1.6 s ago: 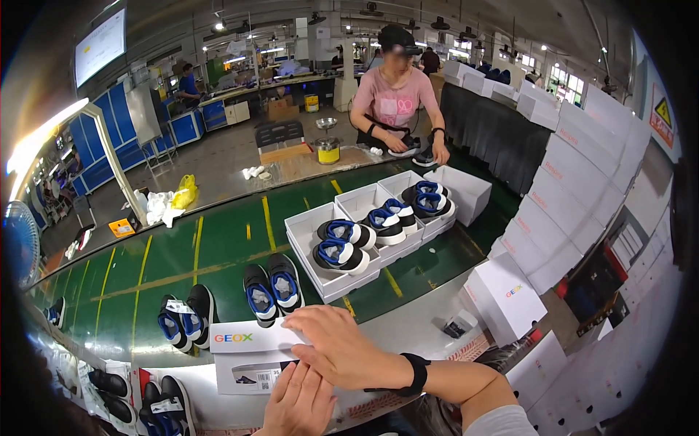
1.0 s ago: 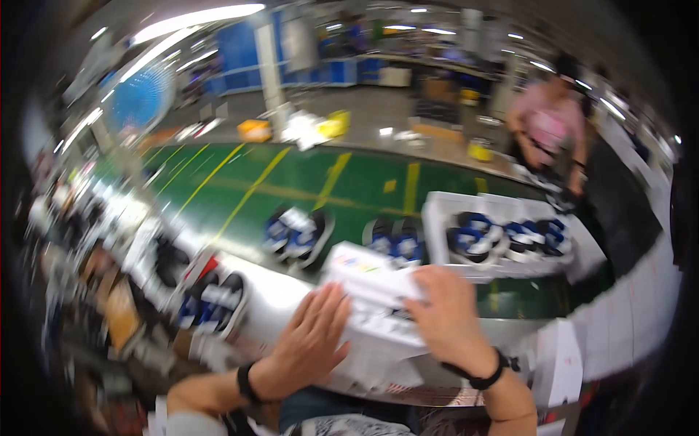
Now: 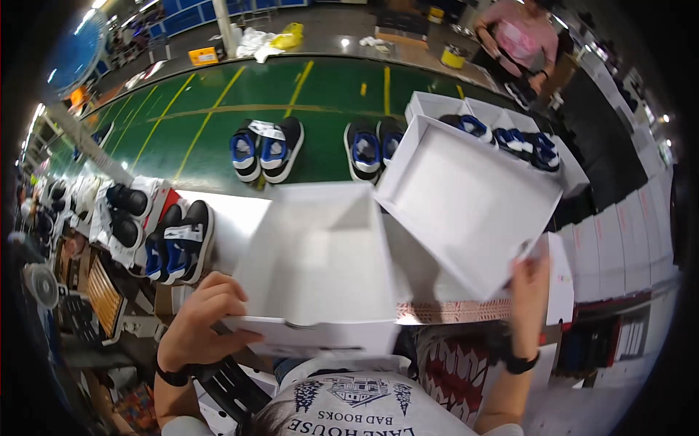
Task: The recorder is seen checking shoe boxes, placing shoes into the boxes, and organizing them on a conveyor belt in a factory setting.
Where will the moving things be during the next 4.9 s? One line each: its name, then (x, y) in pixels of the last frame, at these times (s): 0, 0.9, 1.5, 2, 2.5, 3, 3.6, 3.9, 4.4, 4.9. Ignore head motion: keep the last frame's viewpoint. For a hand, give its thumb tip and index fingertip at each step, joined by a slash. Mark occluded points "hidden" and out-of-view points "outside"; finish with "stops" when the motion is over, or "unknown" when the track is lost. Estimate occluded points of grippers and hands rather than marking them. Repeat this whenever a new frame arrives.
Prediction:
white shoe box base: (319, 267) (241, 225) stops
white GEOX shoe box lid: (470, 202) (442, 247) (435, 241) (431, 240) (431, 240) (431, 240) (415, 243) (418, 240) (423, 248) (420, 247)
small gray and black stamp: hidden (504, 274) (407, 290) (403, 287) (483, 284) (489, 261) (391, 295) (394, 295) (487, 275) (472, 275)
pair of black and blue sneakers: (374, 147) (374, 147) (374, 147) (374, 147) (384, 155) (393, 149) (394, 172) (394, 172) (394, 172) (421, 141)
left hand: (258, 341)/(243, 322) (394, 291)/(392, 260) (386, 294)/(387, 269) (383, 186)/(383, 174) (401, 186)/(393, 170) (392, 169)/(389, 148) (391, 238)/(382, 218) (396, 237)/(387, 218) (392, 241)/(383, 222) (418, 183)/(417, 158)
right hand: (515, 261)/(531, 240) (507, 276)/(520, 262) (411, 304)/(406, 286) (411, 297)/(406, 279) (485, 286)/(494, 271) (491, 272)/(500, 254) (404, 303)/(391, 287) (405, 301)/(393, 284) (495, 277)/(503, 261) (445, 310)/(458, 305)

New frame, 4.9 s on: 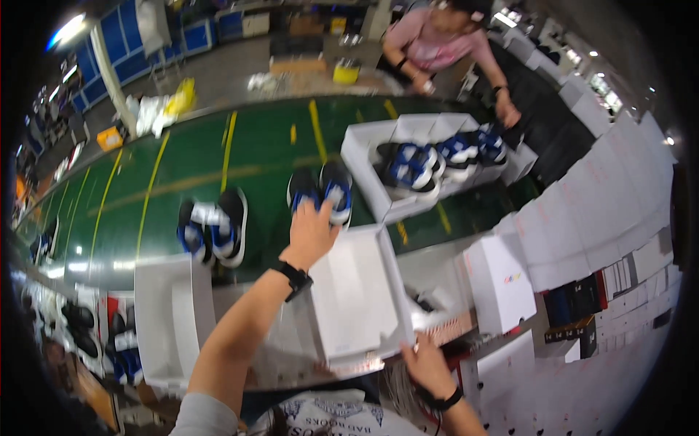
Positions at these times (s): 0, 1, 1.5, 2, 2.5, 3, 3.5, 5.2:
white shoe box base: (173, 318) (173, 318) (165, 332) (166, 327) (291, 197) (317, 173) (312, 166) (298, 182)
white GEOX shoe box lid: (355, 296) (310, 179) (304, 226) stops
pair of black and blue sneakers: (320, 194) (310, 196) (305, 194) (311, 176) (418, 71) (373, 98) (323, 177) (318, 188)
left hand: (336, 229)/(328, 202) (327, 208)/(310, 196) (154, 287)/(143, 261) (138, 364)/(132, 356) (218, 216)/(217, 206) (282, 201)/(277, 195) (295, 226)/(283, 215) (117, 264)/(114, 251)
right hand: (403, 347)/(415, 336) (342, 224)/(340, 218) (317, 206)/(327, 186) (312, 171)/(324, 173) (446, 96)/(442, 94) (388, 144)/(396, 130) (326, 217)/(340, 191) unknown

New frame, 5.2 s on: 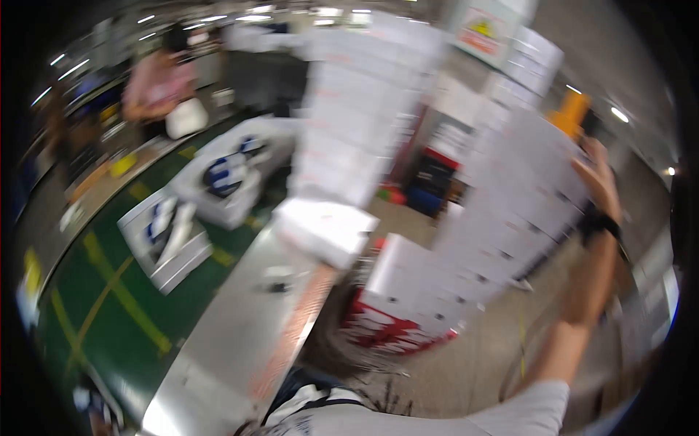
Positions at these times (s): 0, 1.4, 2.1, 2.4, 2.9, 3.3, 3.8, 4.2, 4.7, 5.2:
white barcode label: hidden (126, 348) (141, 338) (143, 335) (147, 320) (149, 311) (150, 286) (165, 302) (209, 344) (156, 319)
white shoe box base: (535, 169) (139, 356) (142, 341) (145, 337) (151, 322) (149, 320) (156, 305) (172, 311) (169, 312) (133, 298)
white GEOX shoe box lid: (548, 142) (106, 337) (109, 320) (111, 316) (118, 307) (120, 299) (118, 286) (131, 293) (170, 220) (234, 308)
left hand: (100, 407)/(90, 397) (113, 356)/(105, 353) (124, 358)/(120, 354) (126, 352)/(124, 349) (136, 342)/(123, 334) (179, 315)/(158, 293) (148, 328)/(113, 329) (137, 299)/(105, 297) (181, 352)/(168, 345) (175, 328)/(167, 321)
right hand: (559, 154)/(571, 131) (150, 340)/(120, 322) (153, 330)/(153, 312) (156, 324)/(157, 306) (168, 304)/(158, 283) (131, 264)/(131, 267) (148, 267)/(134, 248) (163, 283)/(136, 262) (200, 217)/(208, 177) (275, 340)/(274, 335)

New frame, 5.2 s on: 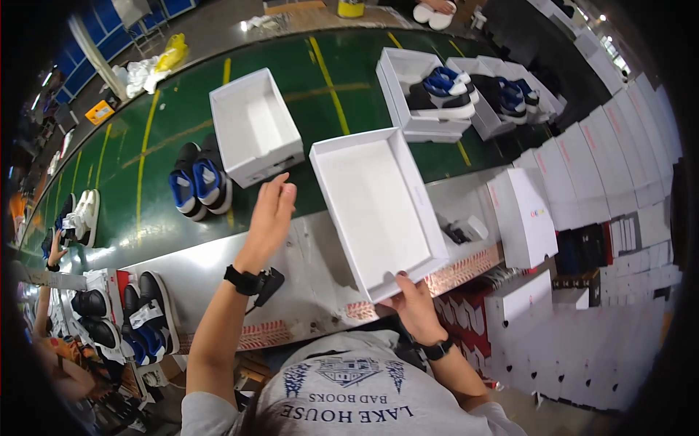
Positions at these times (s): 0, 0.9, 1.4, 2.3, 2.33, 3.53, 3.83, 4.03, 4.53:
small gray and black stamp: (463, 230) (351, 270) (341, 282) (449, 232) (447, 232) (441, 239) stops
pair of black and blue sneakers: (200, 178) (200, 178) (200, 178) (200, 178) (200, 178) (205, 113) (267, 99) (267, 111) (224, 119)
white shoe box base: (256, 126) (256, 126) (256, 126) (347, 147) (353, 160) (299, 133) (271, 107) (266, 112) (226, 118)
white GEOX shoe box lid: (377, 213) (365, 223) (361, 221) (369, 263) (369, 263) (313, 190) (290, 163) (285, 167) (228, 167)
left hand: (293, 193)/(286, 179) (327, 230)/(316, 208) (325, 232)/(317, 211) (342, 244)/(338, 237) (350, 259)/(345, 254) (232, 136)/(211, 121) (301, 104)/(275, 99) (296, 108)/(276, 100) (142, 308)/(136, 307)
right hand: (397, 276)/(395, 266) (365, 277)/(358, 258) (350, 285)/(341, 274) (460, 233)/(469, 217) (457, 236)/(464, 221) (341, 165)/(342, 143) (305, 141)/(317, 127) (315, 140)/(324, 132) (186, 365)/(179, 361)

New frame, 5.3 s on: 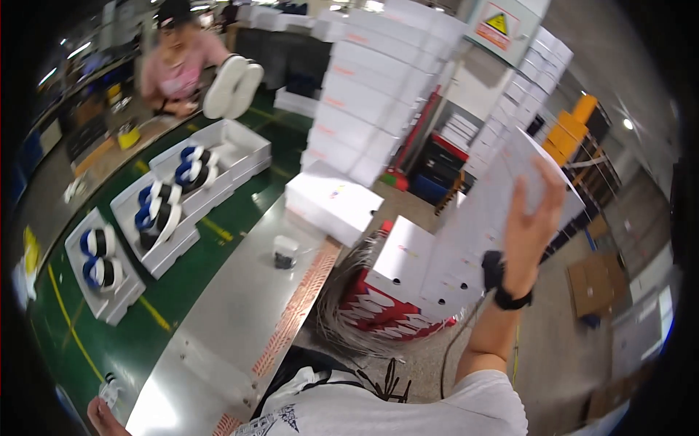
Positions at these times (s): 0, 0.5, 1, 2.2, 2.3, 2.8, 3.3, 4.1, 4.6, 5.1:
white barcode label: (110, 389) (131, 333) (113, 390) (109, 352) (111, 352) (126, 355) (125, 343) (130, 333) (137, 329) (189, 340)
white shoe box base: (530, 196) (518, 180) (269, 178) (116, 365) (116, 365) (119, 364) (115, 351) (117, 353) (124, 342) (145, 351)
white GEOX shoe box lid: (549, 172) (536, 154) (236, 111) (90, 344) (91, 344) (96, 339) (97, 325) (102, 324) (110, 313) (137, 268)
left hand: (100, 396)/(92, 392) (111, 342)/(106, 334) (105, 405)/(96, 402) (98, 371)/(90, 365) (96, 368)/(92, 363) (118, 377)/(109, 368) (119, 368)/(108, 358) (155, 346)/(131, 323) (134, 360)/(96, 359) (166, 337)/(129, 324)
right hand: (522, 180)/(534, 164) (547, 195)/(560, 183) (355, 169)/(352, 152) (120, 330)/(121, 322) (116, 334)/(123, 323) (135, 338)/(137, 321) (135, 326)/(129, 308) (115, 297)/(108, 283) (138, 299)/(112, 276) (162, 240)/(140, 211)

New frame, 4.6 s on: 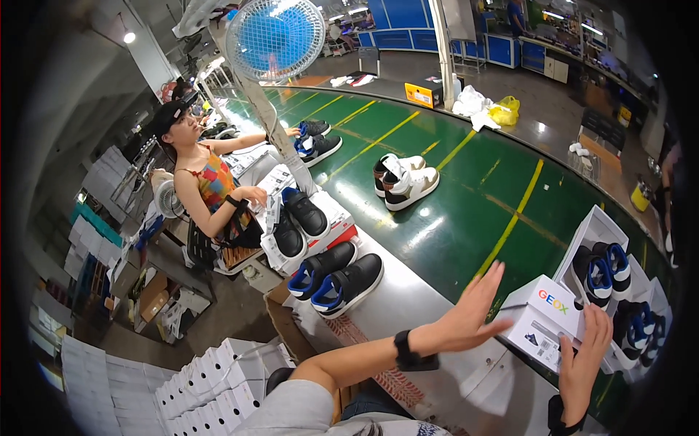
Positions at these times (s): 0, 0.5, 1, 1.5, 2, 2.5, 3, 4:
small gray and black stamp: outside outside outside outside (517, 408) (469, 404) outside hidden
white barcode label: (543, 342) (530, 416) (468, 313) (457, 291) (457, 291) (457, 291) hidden hidden
white shoe box base: (535, 332) (533, 378) (475, 274) (498, 273) (498, 273) (498, 273) (524, 262) (506, 284)
white GEOX shoe box lid: (555, 303) (591, 329) (529, 373) (520, 378) (524, 385) (522, 382) (522, 382) (466, 307)
pair of black and blue sneakers: (335, 279) (335, 279) (335, 279) (335, 279) (335, 279) (335, 279) (335, 279) (320, 269)
left hand: (508, 329)/(502, 269) (536, 385)/(550, 337) (472, 292)/(470, 278) (482, 365)/(491, 344) (483, 385)/(502, 354) (478, 304)/(489, 280) (483, 313)/(482, 307) (330, 300)/(324, 284)
right hand: (569, 342)/(591, 309) (611, 357)/(635, 324) (531, 435)/(522, 428) outside (519, 422)/(535, 409) (475, 414)/(480, 402) outside/(562, 433) (521, 343)/(525, 327)

